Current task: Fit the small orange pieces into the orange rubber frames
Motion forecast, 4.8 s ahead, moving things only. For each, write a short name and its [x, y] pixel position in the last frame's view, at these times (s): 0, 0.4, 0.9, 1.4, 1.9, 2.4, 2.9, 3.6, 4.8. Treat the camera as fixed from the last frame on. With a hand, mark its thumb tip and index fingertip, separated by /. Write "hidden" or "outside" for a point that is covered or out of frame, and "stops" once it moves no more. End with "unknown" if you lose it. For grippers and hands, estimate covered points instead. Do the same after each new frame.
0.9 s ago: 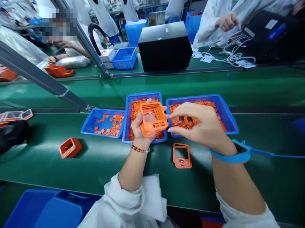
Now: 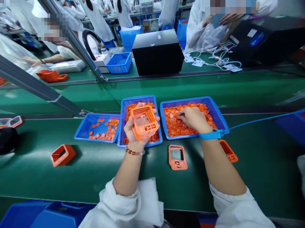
stack of orange rubber frames: [144, 122] [146, 122] [144, 123] [142, 124] [142, 129] [119, 121] [120, 119] [135, 120] [141, 123]
small orange button piece: hidden [159, 120] [153, 126] [149, 129] [152, 140] hidden hidden hidden hidden
small orange button piece: hidden hidden hidden hidden hidden hidden hidden [147, 119] [141, 126]
left hand: [132, 112]/[143, 101] [134, 113]/[142, 101] [133, 113]/[144, 102] [129, 112]/[144, 103] [124, 120]/[141, 107] [103, 113]/[116, 102] [103, 112]/[114, 104] [128, 108]/[132, 107] [132, 111]/[141, 105]
right hand: [180, 116]/[178, 118] [160, 121]/[158, 119] [150, 136]/[154, 131] [146, 138]/[148, 137] [145, 145]/[174, 101] [152, 122]/[149, 117] [148, 133]/[147, 136] [150, 126]/[144, 123] [142, 129]/[141, 131]

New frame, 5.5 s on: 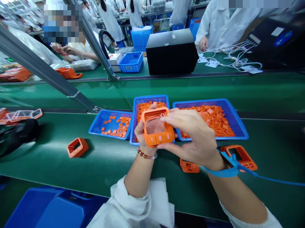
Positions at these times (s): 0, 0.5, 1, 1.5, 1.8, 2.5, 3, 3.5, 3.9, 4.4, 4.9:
stack of orange rubber frames: hidden hidden [159, 124] [158, 123] [148, 119] [148, 119] [153, 121] [149, 121] [146, 120] [146, 120] [152, 121]
orange rubber frame: hidden hidden hidden [159, 120] [156, 140] [153, 131] hidden hidden hidden hidden hidden
right hand: [159, 143]/[162, 122] [157, 142]/[162, 123] [163, 131]/[159, 131] [165, 130]/[162, 134] [164, 152]/[163, 156] [157, 140]/[161, 140] [164, 132]/[175, 132] [162, 132]/[162, 136] [162, 130]/[160, 133] [165, 124]/[161, 119] [169, 119]/[163, 117]

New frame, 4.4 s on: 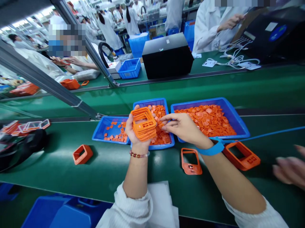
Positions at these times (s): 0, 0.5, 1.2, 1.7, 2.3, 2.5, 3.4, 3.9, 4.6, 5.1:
stack of orange rubber frames: [144, 124] [150, 124] [154, 127] [154, 126] [154, 129] [153, 129] [154, 127] [153, 126] [157, 128] [154, 128]
small orange button piece: [161, 124] [161, 119] [153, 126] hidden hidden hidden hidden hidden hidden hidden
left hand: [131, 112]/[139, 104] [139, 112]/[147, 108] [144, 113]/[154, 105] [142, 114]/[152, 107] [140, 119]/[151, 109] [140, 118]/[151, 109] [142, 115]/[152, 105] [143, 113]/[152, 106] [150, 113]/[160, 111] [144, 113]/[155, 111]
right hand: [163, 127]/[158, 122] [165, 122]/[159, 120] [155, 134]/[153, 131] [154, 135]/[154, 131] [183, 113]/[183, 114] [184, 122]/[181, 121] [167, 128]/[164, 129] [161, 133]/[161, 128] [162, 130]/[162, 129] [156, 133]/[156, 127]

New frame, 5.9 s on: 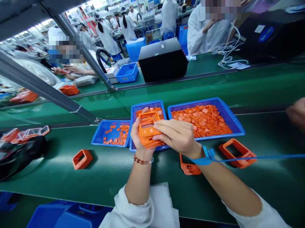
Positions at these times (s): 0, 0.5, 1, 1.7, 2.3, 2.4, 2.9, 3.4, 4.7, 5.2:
left hand: [139, 117]/[148, 107] [137, 117]/[147, 106] [133, 122]/[138, 107] [129, 119]/[140, 106] [135, 123]/[147, 104] [136, 123]/[148, 104] [137, 123]/[149, 106] [141, 121]/[153, 107] [143, 120]/[154, 107] [144, 120]/[154, 107]
right hand: [154, 135]/[154, 129] [153, 140]/[153, 133] [152, 150]/[156, 140] [166, 135]/[166, 137] [158, 145]/[160, 143] [155, 149]/[156, 145] [156, 148]/[156, 147] [158, 145]/[158, 146] [162, 141]/[162, 148] [163, 141]/[163, 148]

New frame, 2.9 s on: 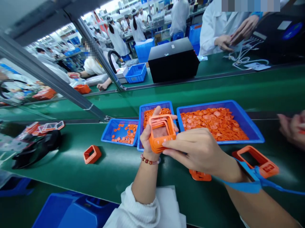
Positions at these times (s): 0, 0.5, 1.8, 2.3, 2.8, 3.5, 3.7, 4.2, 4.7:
left hand: [149, 122]/[160, 106] [152, 121]/[163, 108] [155, 120]/[165, 108] [156, 121]/[165, 108] [157, 121]/[167, 109] [152, 119]/[162, 108] [154, 120]/[163, 109] stops
right hand: [168, 149]/[167, 148] [170, 146]/[170, 147] [175, 142]/[174, 149] [176, 143]/[176, 149] [176, 143]/[173, 149] [176, 145]/[176, 152] [174, 145]/[174, 153] [174, 143]/[179, 154] unknown

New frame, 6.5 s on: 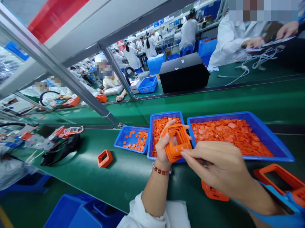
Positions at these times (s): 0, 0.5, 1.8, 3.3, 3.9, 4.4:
orange rubber frame: hidden hidden hidden [175, 140] [179, 144] [213, 136]
left hand: [168, 133]/[176, 120] [167, 131]/[172, 118] [164, 130]/[173, 118] [161, 129]/[170, 119] [165, 130]/[174, 119] [162, 126]/[172, 118]
right hand: [186, 152]/[194, 169] [185, 151]/[194, 167] [186, 148]/[190, 160] [183, 153]/[178, 150] [182, 154]/[173, 130] [215, 150]/[204, 126]

